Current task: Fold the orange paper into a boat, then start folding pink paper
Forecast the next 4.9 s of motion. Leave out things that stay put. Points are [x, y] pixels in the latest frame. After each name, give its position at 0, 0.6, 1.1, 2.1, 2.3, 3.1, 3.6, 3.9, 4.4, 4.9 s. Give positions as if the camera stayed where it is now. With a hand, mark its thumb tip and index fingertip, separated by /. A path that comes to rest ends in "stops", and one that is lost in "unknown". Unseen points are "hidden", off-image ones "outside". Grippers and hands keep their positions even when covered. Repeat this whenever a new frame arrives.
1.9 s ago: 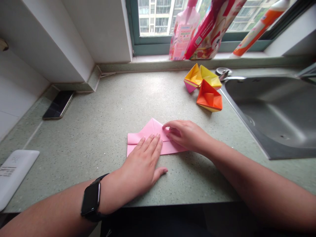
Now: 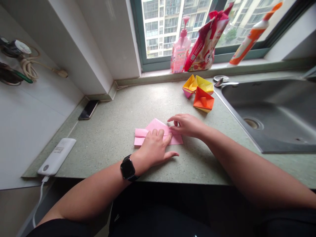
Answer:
left hand: [179, 154]/[170, 134] [162, 149]/[158, 141] [142, 143]/[139, 146] [135, 134]/[141, 134] [152, 144]/[156, 136] [155, 145]/[161, 138] [159, 147]/[163, 138] [162, 147]/[165, 138] [154, 139]/[154, 142] [139, 139]/[135, 145]
right hand: [170, 128]/[168, 124] [171, 134]/[172, 133] [171, 135]/[173, 134] [171, 135]/[173, 133] [171, 135]/[173, 133] [161, 135]/[170, 133] [179, 135]/[185, 133] [177, 131]/[181, 129] [173, 135]/[178, 135] [174, 135]/[180, 135]

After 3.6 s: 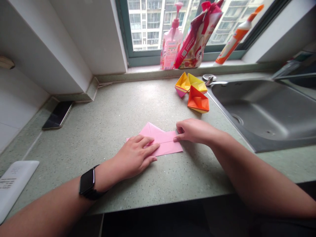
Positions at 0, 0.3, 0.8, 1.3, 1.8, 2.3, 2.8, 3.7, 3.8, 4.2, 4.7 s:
pink folded paper: [153, 142] [152, 141] [153, 143] [152, 143] [153, 142] [153, 144] [151, 140] [155, 134] [155, 135] [154, 135] [122, 140]
left hand: [156, 158]/[159, 146] [159, 158]/[161, 145] [149, 150]/[149, 151] [131, 151]/[126, 158] [139, 142]/[134, 137] [136, 138]/[133, 141] [134, 131]/[131, 134] [124, 129]/[131, 122] [126, 130]/[131, 125] [124, 127]/[128, 128] [113, 112]/[112, 113]
right hand: [175, 139]/[181, 136] [174, 136]/[178, 134] [169, 140]/[175, 139] [170, 139]/[176, 139] [170, 139]/[177, 139] [167, 128]/[174, 129] [165, 135]/[168, 135] [168, 132]/[171, 134] [168, 133]/[172, 135] [169, 131]/[169, 134] [168, 116]/[164, 119]

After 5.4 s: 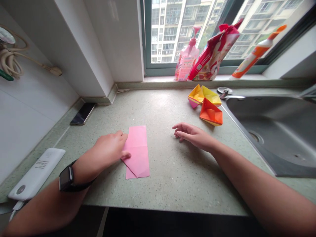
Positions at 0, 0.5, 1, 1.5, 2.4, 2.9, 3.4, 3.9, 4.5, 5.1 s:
pink folded paper: [135, 151] [135, 151] [146, 154] [160, 155] [159, 144] [159, 143] [158, 142] [157, 144] stops
left hand: [126, 153]/[122, 148] [117, 151]/[121, 143] [129, 146]/[133, 143] [164, 167]/[159, 152] [159, 155]/[156, 156] [155, 152]/[152, 155] [144, 151]/[141, 157] [146, 152]/[142, 155] [146, 145]/[149, 143] [166, 173]/[167, 154]
right hand: [175, 133]/[171, 131] [174, 134]/[171, 131] [175, 134]/[171, 131] [171, 159]/[164, 150] [166, 162]/[161, 147] [168, 152]/[164, 153] [174, 152]/[172, 156] [171, 149]/[173, 152] [168, 143]/[170, 146] [167, 143]/[169, 145]

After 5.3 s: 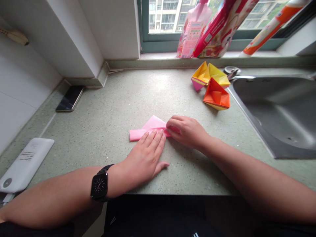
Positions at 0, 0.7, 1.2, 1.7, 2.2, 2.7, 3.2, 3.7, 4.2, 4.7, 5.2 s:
left hand: [169, 165]/[165, 137] [169, 163]/[168, 136] [162, 140]/[171, 131] [170, 149]/[178, 135] [171, 155]/[182, 135] [170, 155]/[178, 136] [172, 156]/[180, 138] [172, 155]/[180, 138] [171, 153]/[179, 138] [164, 144]/[175, 138] [164, 150]/[178, 138]
right hand: [168, 129]/[169, 131] [171, 127]/[168, 124] [173, 128]/[170, 124] [176, 129]/[171, 124] stops

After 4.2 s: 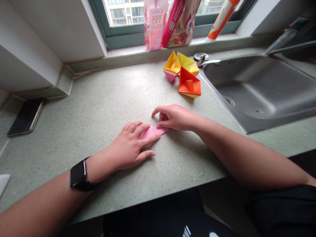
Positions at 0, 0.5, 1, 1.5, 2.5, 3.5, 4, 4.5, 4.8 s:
pink folded paper: [139, 134] [139, 135] [139, 135] [139, 135] [141, 133] [137, 128] stops
left hand: [154, 153]/[160, 135] [145, 146]/[156, 137] [147, 152]/[158, 136] [153, 151]/[161, 135] [158, 148]/[163, 131] [153, 148]/[158, 135] [153, 149]/[161, 134] [157, 148]/[163, 132] [159, 148]/[162, 133]

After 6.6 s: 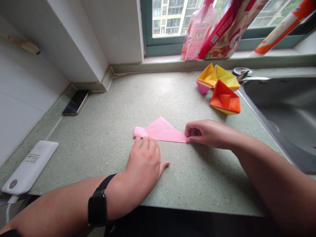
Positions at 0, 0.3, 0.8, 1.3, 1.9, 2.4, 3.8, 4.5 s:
left hand: [168, 162]/[154, 146] [156, 156]/[143, 148] [138, 148]/[143, 138] [132, 148]/[133, 139] [138, 135]/[134, 132] [136, 132]/[134, 125] [168, 178]/[167, 148] [156, 166]/[148, 138]
right hand: [187, 141]/[189, 140] [187, 142]/[190, 140] [187, 141]/[190, 140] [187, 141]/[190, 140] [188, 138]/[189, 138] [186, 139]/[189, 138] [176, 140]/[171, 142] [178, 144]/[171, 140]

